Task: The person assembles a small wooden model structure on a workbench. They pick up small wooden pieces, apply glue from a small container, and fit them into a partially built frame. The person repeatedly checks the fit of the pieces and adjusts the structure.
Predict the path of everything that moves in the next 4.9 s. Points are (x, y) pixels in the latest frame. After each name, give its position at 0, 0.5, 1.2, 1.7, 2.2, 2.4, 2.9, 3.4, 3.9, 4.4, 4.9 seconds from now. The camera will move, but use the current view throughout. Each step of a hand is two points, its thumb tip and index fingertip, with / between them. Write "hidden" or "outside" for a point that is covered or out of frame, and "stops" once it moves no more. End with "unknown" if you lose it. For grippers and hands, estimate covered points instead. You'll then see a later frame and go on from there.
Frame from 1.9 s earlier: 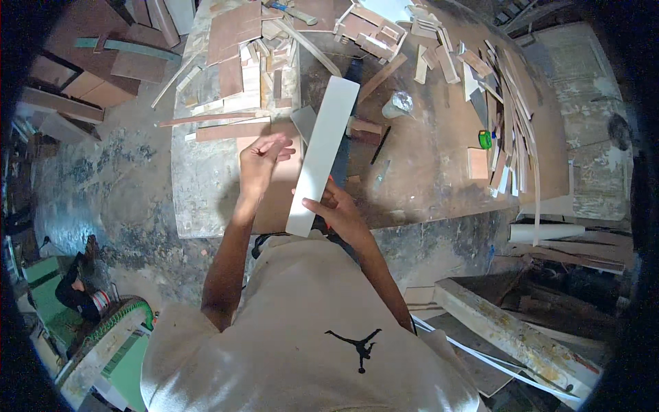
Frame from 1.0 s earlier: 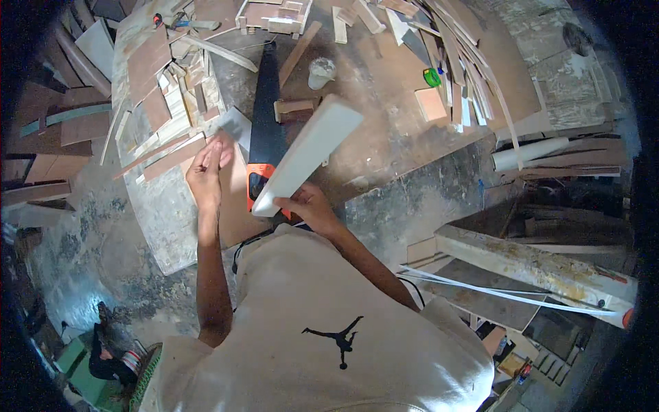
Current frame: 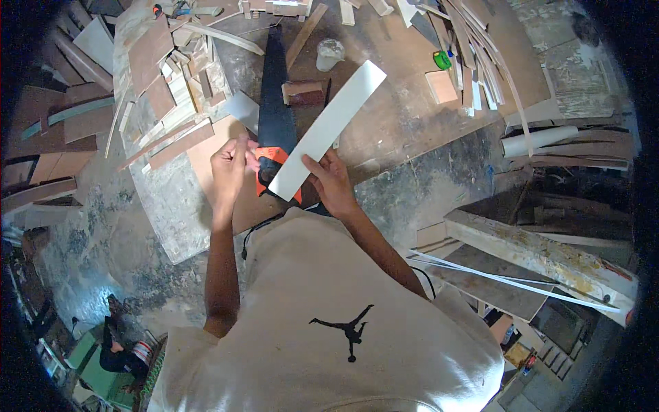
white rectangular plank: (327, 129) (282, 137) (163, 184) (169, 179) (166, 191) stops
large plywood panel: (235, 177) (235, 177) (235, 177) (235, 177) (235, 177) (229, 178) (226, 175) (225, 168) stops
left hand: (243, 137)/(254, 142) (267, 150)/(265, 129) (176, 183)/(160, 173) (186, 178)/(185, 180) (231, 199)/(203, 183) (232, 195)/(212, 184) (213, 184)/(200, 181) (218, 180)/(208, 178) (192, 187)/(189, 183) (220, 170)/(215, 165) (232, 177)/(232, 169)
right hand: (306, 159)/(306, 147) (278, 190)/(274, 165) (264, 198)/(257, 189) (269, 187)/(267, 182) (274, 179)/(275, 188) (271, 179)/(274, 187) (267, 185)/(268, 189) (261, 194)/(259, 188) (266, 186)/(264, 183) (267, 181)/(265, 174) (405, 135)/(402, 130)

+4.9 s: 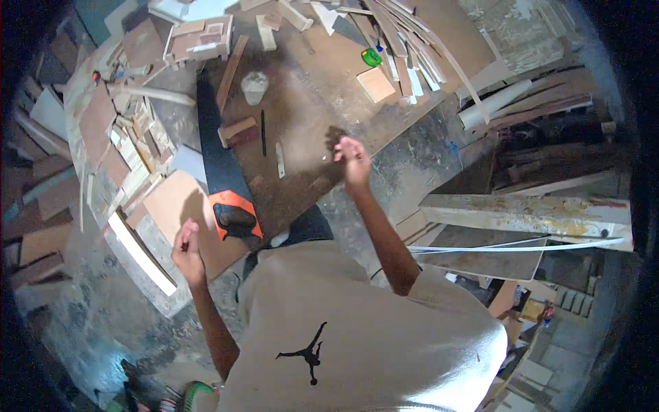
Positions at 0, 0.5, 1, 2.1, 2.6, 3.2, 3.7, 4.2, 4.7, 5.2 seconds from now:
wide brown plywood strip: (410, 51) (410, 51) (415, 51) (386, 54) (351, 39) stops
long dark brown plywood strip: (385, 26) (385, 26) (385, 26) (381, 14) (359, 6) stops
short pale wooden stick: hidden hidden hidden (398, 33) (392, 37) (386, 62) (368, 33) (318, 23) stops
long thin wooden strip: hidden hidden (434, 54) (434, 54) (434, 54) (434, 54) (434, 54) (434, 54) (425, 54) (426, 67)
left hand: (194, 228)/(192, 221) (302, 167)/(299, 161) (392, 135)/(389, 134) (365, 155)/(365, 150) (370, 144)/(371, 139) (351, 155)/(349, 153) (373, 136)/(370, 135) (348, 157)/(350, 160) (341, 134)/(341, 136) (410, 83)/(404, 81)
right hand: (345, 145)/(341, 141) (367, 106)/(365, 103) (399, 88)/(405, 82) (373, 86)/(373, 81) (369, 53)/(376, 49) (390, 79)/(384, 78) (392, 53)/(399, 42) (381, 115)/(374, 117) (426, 94)/(431, 90) (426, 93)/(418, 98)

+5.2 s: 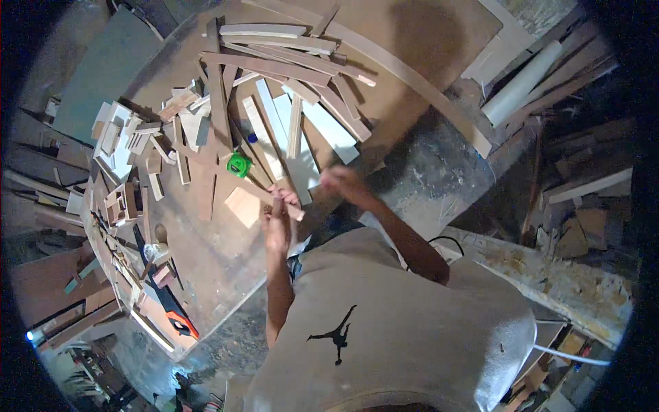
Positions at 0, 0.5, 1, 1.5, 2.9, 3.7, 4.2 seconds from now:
long thin wooden strip: (257, 190) (197, 140) (201, 144) (191, 164) (151, 193) (223, 204) (215, 272)
thin wooden strip with pale tip: (345, 95) (340, 103) (332, 129) (193, 214) (162, 182) (209, 227) (187, 204)
left hand: (276, 195)/(277, 185) (239, 169)/(239, 164) (332, 166)/(334, 164) (216, 233)/(219, 226) (178, 199)/(177, 192) (216, 237)/(220, 231) (257, 273)/(242, 262)
right hand: (330, 177)/(328, 181) (341, 134)/(331, 140) (328, 210)/(326, 206) (232, 210)/(231, 199) (197, 210)/(192, 198) (282, 221)/(275, 213) (279, 263)/(274, 260)

